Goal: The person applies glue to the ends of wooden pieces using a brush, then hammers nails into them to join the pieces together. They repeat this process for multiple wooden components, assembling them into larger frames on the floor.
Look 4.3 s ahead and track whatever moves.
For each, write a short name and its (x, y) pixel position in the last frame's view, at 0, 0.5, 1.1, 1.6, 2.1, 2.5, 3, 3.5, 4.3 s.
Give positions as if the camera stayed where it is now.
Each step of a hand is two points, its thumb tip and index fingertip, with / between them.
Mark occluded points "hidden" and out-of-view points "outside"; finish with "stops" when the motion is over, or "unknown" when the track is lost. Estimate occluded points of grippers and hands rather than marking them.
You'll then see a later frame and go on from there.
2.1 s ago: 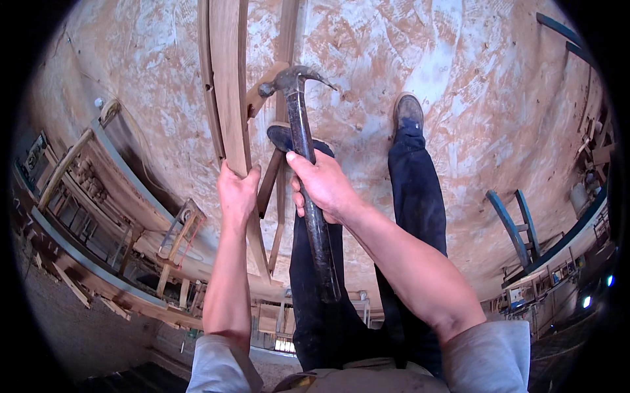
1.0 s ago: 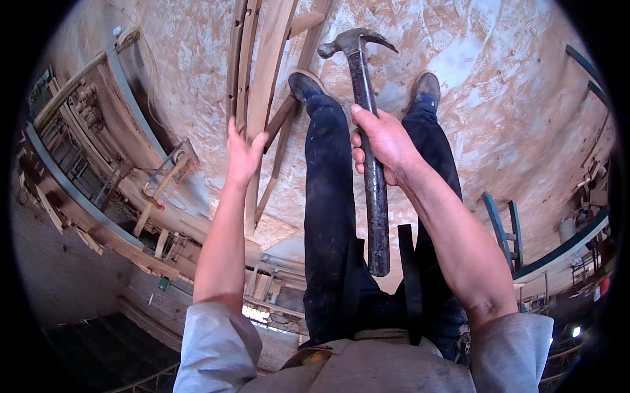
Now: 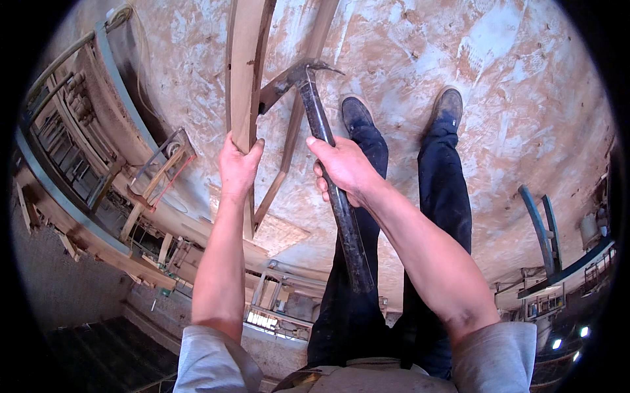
claw hammer with black handle: (328, 157) (326, 159) (345, 177) (366, 222) (334, 254) (302, 249) (291, 244) stops
long curved wooden frame with crosspieces: (246, 64) (250, 66) (255, 102) (247, 141) (256, 169) (253, 187) (249, 194) stops
left hand: (261, 142)/(249, 133) (263, 139)/(250, 130) (269, 137)/(246, 120) (254, 196)/(238, 185) (260, 195)/(247, 181) (261, 201)/(244, 187) stops
right hand: (308, 141)/(317, 155) (310, 143)/(316, 158) (328, 155)/(335, 171) (354, 207)/(360, 217) (325, 247)/(330, 253) (292, 245)/(297, 249) (281, 239)/(286, 243) stops

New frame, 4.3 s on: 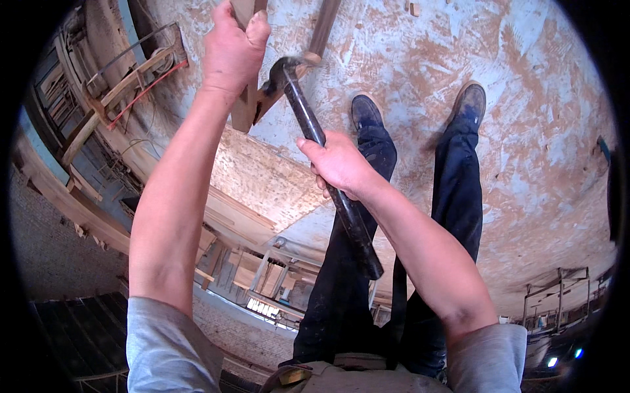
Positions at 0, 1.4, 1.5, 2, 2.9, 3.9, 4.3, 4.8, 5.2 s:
claw hammer with black handle: (321, 152) (275, 171) (277, 180) (315, 169) hidden hidden (306, 86) (287, 92) outside
long curved wooden frame with crosspieces: (248, 10) outside outside outside hidden outside outside outside hidden
left hand: (259, 14)/outside (275, 18)/(266, 30) (278, 19)/(270, 30) (281, 34)/(256, 18) outside (288, 22)/(247, 16) (273, 20)/(241, 10) (271, 16)/(243, 9) (292, 43)/(265, 29)
right hand: (302, 141)/(313, 156) (276, 189)/(301, 172) (281, 198)/(307, 179) (322, 187)/(347, 169) unknown

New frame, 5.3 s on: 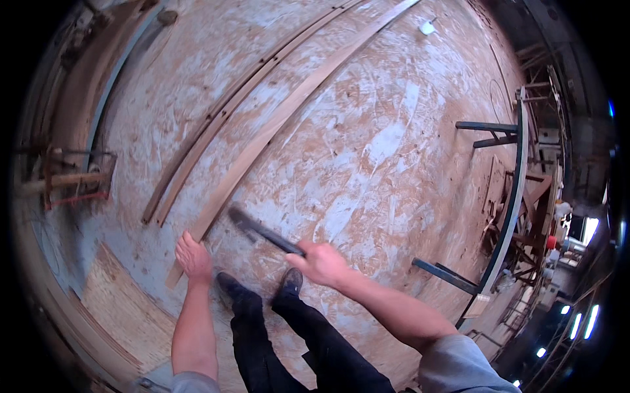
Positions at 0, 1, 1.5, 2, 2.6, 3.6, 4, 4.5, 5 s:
claw hammer with black handle: (283, 244) (364, 74) (362, 74) (426, 76) (425, 23) (425, 18) (443, 9) outside outside
long curved wooden frame with crosspieces: (290, 105) (353, 35) (356, 36) (386, 7) (392, 9) (391, 12) outside outside outside
left hand: (197, 244)/(186, 230) (314, 79)/(303, 72) (310, 90)/(298, 82) (365, 29)/(356, 20) (387, 19)/(375, 14) (389, 19)/(378, 13) (409, 1)/outside (411, 1)/outside (413, 4)/outside
right hand: (287, 258)/(301, 257) (366, 80)/(372, 89) (372, 79)/(379, 93) (431, 79)/(430, 90) (431, 25)/(431, 32) (432, 18)/(436, 29) (446, 9)/(446, 16) outside/(443, 3) outside/(445, 5)

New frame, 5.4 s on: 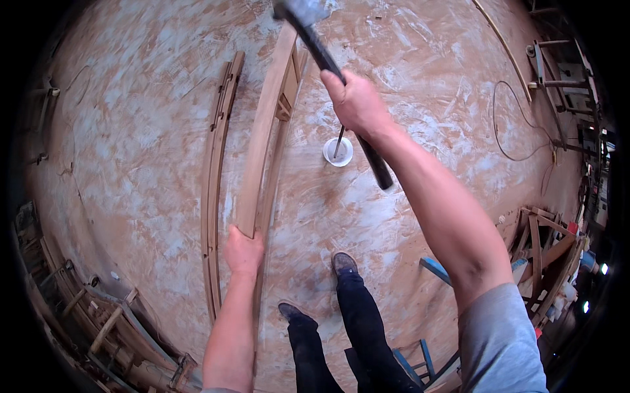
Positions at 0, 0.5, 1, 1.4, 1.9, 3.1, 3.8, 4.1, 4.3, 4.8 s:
claw hammer with black handle: (331, 71) (310, 113) (345, 223) (368, 302) (359, 322) (295, 362) outside outside outside outside
long curved wooden frame with crosspieces: (251, 187) (251, 195) (257, 206) (249, 264) (243, 289) outside outside outside outside outside
left hand: (257, 230)/(239, 232) (256, 230)/(239, 232) (265, 231)/(238, 217) (248, 318)/(220, 314) (245, 332)/(237, 325) outside outside outside outside outside
right hand: (320, 72)/(332, 88) (314, 124)/(330, 132) (327, 237)/(338, 246) (356, 297)/(360, 308) (349, 309)/(353, 319) (280, 349)/(282, 356) (310, 392)/outside outside outside outside

